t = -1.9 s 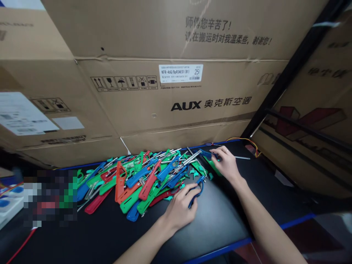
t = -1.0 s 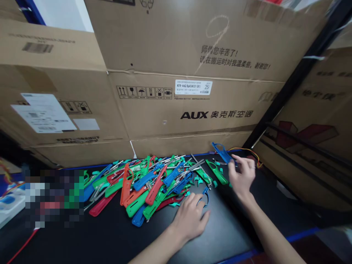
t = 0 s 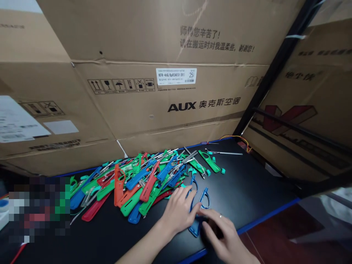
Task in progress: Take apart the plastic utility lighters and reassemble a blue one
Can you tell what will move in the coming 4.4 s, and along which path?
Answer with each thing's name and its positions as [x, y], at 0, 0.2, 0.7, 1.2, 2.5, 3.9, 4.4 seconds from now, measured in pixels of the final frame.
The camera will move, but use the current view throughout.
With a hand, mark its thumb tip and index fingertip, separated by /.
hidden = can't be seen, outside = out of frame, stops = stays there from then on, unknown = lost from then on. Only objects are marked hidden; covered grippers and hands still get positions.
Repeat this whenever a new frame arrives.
blue lighter shell half: [199, 215] [199, 211] [199, 204] [199, 204] [199, 204] [202, 207] [202, 209]
small lighter fuel tank with wire: hidden hidden hidden hidden [183, 154] [219, 152] [218, 149]
left hand: [198, 204]/[197, 193] [198, 204]/[198, 194] [196, 201]/[197, 196] [203, 206]/[201, 202] [212, 234]/[204, 226] [204, 221]/[205, 210] [197, 216]/[199, 209]
right hand: [208, 223]/[199, 212] [213, 190]/[208, 187] [196, 159]/[196, 160] [199, 159]/[199, 160] [186, 154]/[179, 151] [221, 154]/[220, 152] [223, 152]/[220, 151]

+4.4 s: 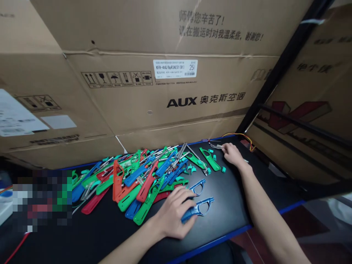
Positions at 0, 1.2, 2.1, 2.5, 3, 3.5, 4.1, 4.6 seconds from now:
blue lighter shell half: [196, 188] [197, 195] [190, 191] [191, 192] [191, 196] [189, 199] stops
blue lighter shell half: [197, 210] [199, 213] [199, 218] stops
red lighter shell half: [147, 184] [147, 184] [147, 184] [147, 184] [147, 184] [147, 184] [138, 178] [141, 177]
left hand: [194, 214]/[196, 208] [194, 208]/[193, 203] [184, 195]/[179, 204] [185, 196]/[180, 205] [188, 199]/[182, 206] [178, 193]/[174, 196] [142, 182]/[141, 182] [143, 178]/[141, 181]

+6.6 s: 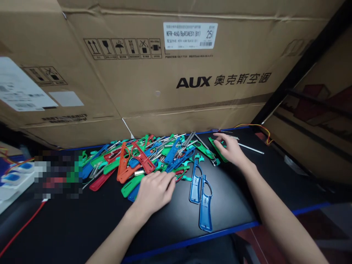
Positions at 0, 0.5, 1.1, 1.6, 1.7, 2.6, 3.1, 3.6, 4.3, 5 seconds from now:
blue lighter shell half: [180, 161] [184, 159] [197, 160] [200, 161] [200, 161] [174, 175] [201, 202] [222, 183] [213, 178] [213, 178]
blue lighter shell half: hidden hidden [180, 164] [178, 162] [178, 161] [153, 143] [197, 168] [194, 174] [180, 162] [175, 171]
green lighter shell half: [147, 191] [147, 191] [147, 191] [147, 191] [147, 191] [147, 191] [147, 191] [147, 191] [104, 194] [109, 202]
dark red lighter shell half: [165, 189] [165, 189] [165, 189] [165, 189] [165, 189] [165, 189] [165, 189] [165, 189] [131, 172] [139, 176]
left hand: [173, 176]/[174, 175] [180, 176]/[176, 169] [172, 174]/[170, 176] [169, 169]/[169, 170] [166, 166]/[165, 168] [146, 153]/[134, 167] [185, 176]/[186, 180] [188, 186]/[185, 189] [170, 167]/[165, 171] [173, 180]/[169, 184]
right hand: [214, 141]/[212, 138] [195, 157]/[192, 157] [204, 154]/[201, 153] [207, 154]/[202, 151] [211, 163]/[204, 161] [180, 176]/[176, 172] [213, 201]/[206, 195] [232, 183]/[225, 176] [222, 177]/[217, 173] [222, 177]/[217, 172]

